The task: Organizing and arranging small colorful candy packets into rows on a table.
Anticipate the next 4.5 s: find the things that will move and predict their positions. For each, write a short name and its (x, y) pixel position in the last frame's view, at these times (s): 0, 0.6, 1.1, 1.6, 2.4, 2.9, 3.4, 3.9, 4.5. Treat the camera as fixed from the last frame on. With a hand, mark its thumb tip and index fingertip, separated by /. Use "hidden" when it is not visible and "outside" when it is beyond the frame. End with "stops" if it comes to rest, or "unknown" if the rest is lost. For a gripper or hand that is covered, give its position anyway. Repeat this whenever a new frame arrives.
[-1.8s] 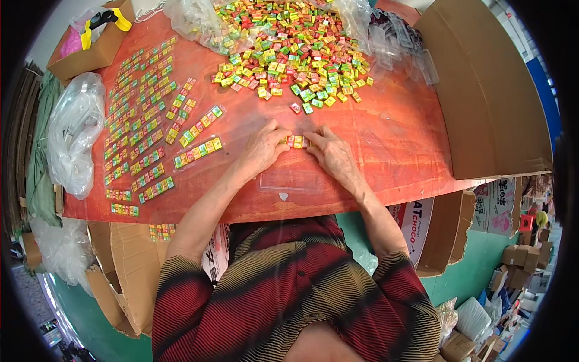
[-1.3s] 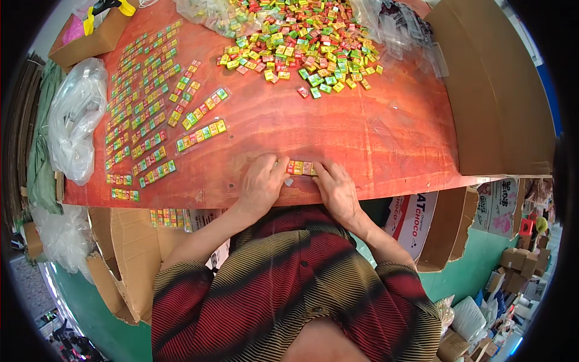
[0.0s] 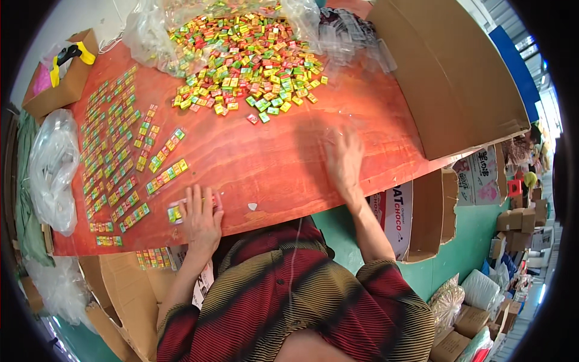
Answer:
row of colorful candy packets: (192, 209) (178, 212) stops
clear plastic tray: (338, 145) (283, 161) (268, 187) (263, 185) (255, 184) (260, 184) stops
clear plastic tray: hidden (299, 141) (314, 134) (353, 141) (348, 142) stops
left hand: (223, 213)/(211, 190) (266, 215)/(260, 190) (270, 200)/(266, 189) (242, 152)/(231, 135) (246, 122)/(234, 110) (244, 149)/(236, 131) (243, 154)/(241, 141) (249, 164)/(241, 145) (256, 163)/(253, 148)
right hand: (326, 148)/(330, 132) (298, 165)/(296, 145) (323, 147)/(324, 134) (354, 157)/(352, 142) (277, 194)/(271, 171) (254, 144)/(248, 128) (279, 142)/(268, 130) (257, 151)/(252, 142) (252, 132)/(252, 119)

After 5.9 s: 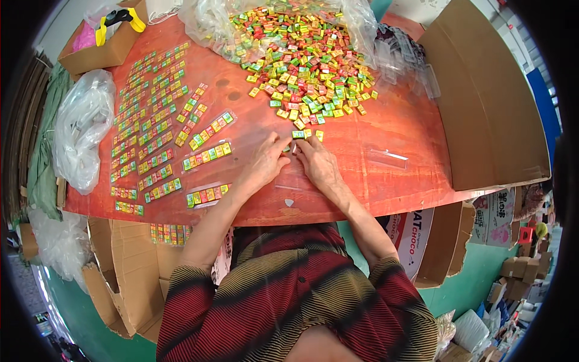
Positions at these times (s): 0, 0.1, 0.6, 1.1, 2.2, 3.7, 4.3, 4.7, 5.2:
yellow candy packet: (319, 135) (319, 135) (314, 148) (314, 148) (327, 158) (305, 156) stops
red candy packet: hidden hidden hidden (311, 119) (318, 148) (317, 154) stops
green candy packet: hidden hidden hidden hidden (320, 120) (320, 120) (322, 154) stops
left hand: (289, 163)/(291, 139) (292, 162)/(293, 141) (300, 161)/(300, 143) (299, 159)/(297, 146) (296, 158)/(295, 143) (298, 163)/(299, 149) (300, 163)/(301, 147) (300, 164)/(303, 143) (293, 164)/(294, 143)
right hand: (301, 158)/(300, 143) (306, 156)/(304, 142) (319, 155)/(318, 140) (316, 130)/(315, 118) (324, 166)/(324, 145) (324, 148)/(320, 136) (327, 162)/(326, 147) (308, 164)/(311, 146) (317, 143)/(318, 127)

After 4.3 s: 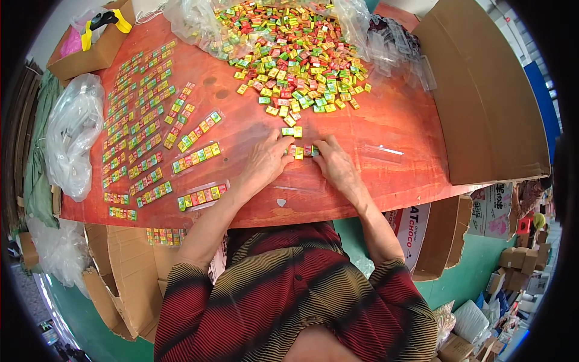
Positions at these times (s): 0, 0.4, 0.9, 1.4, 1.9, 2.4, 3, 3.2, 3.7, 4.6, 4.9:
clear plastic tray: (295, 183) (295, 183) (295, 183) (295, 183) (295, 183) (295, 183) (294, 181) (294, 180) (268, 197) (239, 156) (231, 152)
clear plastic tray: (382, 153) (382, 153) (382, 153) (382, 153) (382, 153) (382, 153) (382, 153) (382, 153) (382, 153) (338, 170) (294, 177)
yellow candy packet: (299, 153) (299, 152) (299, 151) (299, 151) (298, 151) (302, 149) (294, 181) (295, 180) hidden hidden hidden
red candy packet: (308, 151) (307, 151) (307, 152) (307, 152) (306, 152) (310, 150) (302, 181) (303, 181) hidden hidden hidden
green candy packet: (315, 150) (315, 152) (315, 154) (315, 154) (313, 153) (312, 166) (310, 182) (311, 182) hidden hidden hidden
yellow candy packet: (298, 132) (298, 132) (298, 132) (326, 144) (321, 155) hidden hidden hidden hidden hidden hidden
left hand: (293, 160)/(293, 143) (293, 161)/(295, 140) (285, 162)/(285, 140) (287, 162)/(288, 140) (289, 162)/(289, 140) (295, 158)/(296, 144) (290, 207)/(281, 177) (297, 212)/(284, 175) (294, 207)/(292, 177) (261, 164)/(262, 144) (256, 153)/(254, 133)
right hand: (320, 158)/(319, 143) (301, 161)/(303, 142) (309, 139)/(310, 122) (326, 150)/(327, 139) (322, 165)/(326, 149) (313, 159)/(312, 144) (303, 219)/(315, 181) (301, 221)/(315, 182) (333, 182)/(333, 169) (335, 182)/(337, 175) (305, 182)/(299, 167)

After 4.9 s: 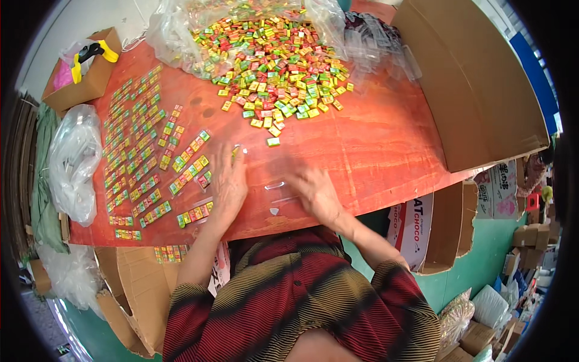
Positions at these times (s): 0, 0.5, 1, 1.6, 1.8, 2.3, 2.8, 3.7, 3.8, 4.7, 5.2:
yellow candy packet: hidden hidden (310, 152) (302, 151) (302, 151) (293, 151) (284, 151) (286, 153) hidden hidden hidden
red candy packet: hidden hidden hidden hidden hidden (263, 113) (276, 125) (299, 149) (299, 149) (294, 150) hidden
yellow candy packet: hidden hidden hidden hidden hidden hidden (293, 133) (296, 135) (294, 135) (301, 146) (304, 144)
green candy packet: hidden (324, 127) (334, 131) (335, 132) (335, 132) (335, 132) (335, 132) (335, 132) (335, 132) (334, 133) (333, 137)
left hand: (246, 166)/(242, 147) (297, 162)/(294, 141) (297, 159)/(293, 147) (287, 164)/(289, 146) (301, 165)/(302, 146) (289, 161)/(288, 151) (285, 159)/(283, 146) (293, 162)/(289, 143) (298, 163)/(292, 142) (301, 161)/(299, 139) (303, 153)/(302, 141)
right hand: (298, 189)/(289, 175) (312, 147)/(300, 136) (324, 148)/(318, 135) (318, 151)/(310, 136) (326, 143)/(314, 132) (273, 122)/(273, 116) (302, 148)/(291, 139) (311, 144)/(306, 133) (308, 140)/(296, 129) (332, 139)/(330, 125) (331, 149)/(325, 140)

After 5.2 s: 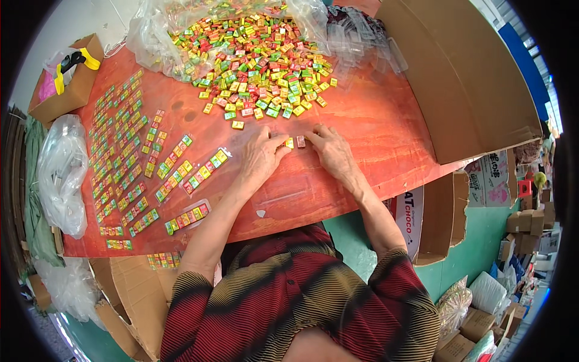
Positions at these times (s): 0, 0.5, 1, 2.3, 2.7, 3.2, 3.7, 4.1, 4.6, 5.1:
row of colorful candy packets: (187, 218) (187, 218) (187, 218) (187, 218) (187, 218) (189, 220) (187, 205) (195, 211) stops
clear plastic tray: (206, 171) (206, 171) (206, 171) (206, 171) (206, 171) (205, 171) (198, 154) (200, 157) (205, 149) (205, 149)
clear plastic tray: (282, 190) (282, 190) (282, 190) (285, 187) (260, 186) (225, 184) (216, 168) stops
left hand: (289, 152)/(287, 140) (290, 152)/(290, 138) (290, 151)/(291, 138) (293, 219)/(275, 188) (253, 218)/(229, 195) (221, 219)/(194, 199) (224, 200)/(196, 181) (232, 205)/(205, 187) (236, 200)/(206, 180) (233, 198)/(205, 180)
right hand: (318, 146)/(311, 137) (331, 137)/(321, 123) (322, 144)/(319, 132) (299, 220)/(305, 184) unknown

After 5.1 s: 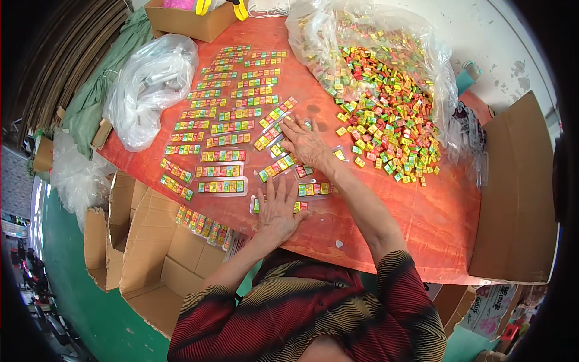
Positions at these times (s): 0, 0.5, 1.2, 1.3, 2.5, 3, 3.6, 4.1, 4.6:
clear plastic tray: hidden hidden hidden hidden (374, 209) (358, 221) (365, 231) (346, 239) (350, 233)
clear plastic tray: hidden hidden hidden hidden (440, 182) (441, 204) (406, 223) (415, 225) (423, 241)
left hand: (310, 214)/(294, 183) (301, 214)/(287, 180) (351, 240)/(356, 217) (354, 240)/(360, 218) (370, 240)/(385, 222) (349, 244)/(363, 229) (349, 247)/(363, 239) (336, 252)/(346, 247) (337, 244)/(346, 237)
right hand: (282, 147)/(284, 126) (270, 164)/(267, 139) (441, 169)/(442, 159) (442, 170)/(443, 160) (421, 199)/(431, 190) (438, 209)/(445, 207) (410, 234)/(415, 220) (419, 238)/(426, 223) (426, 238)/(430, 226)

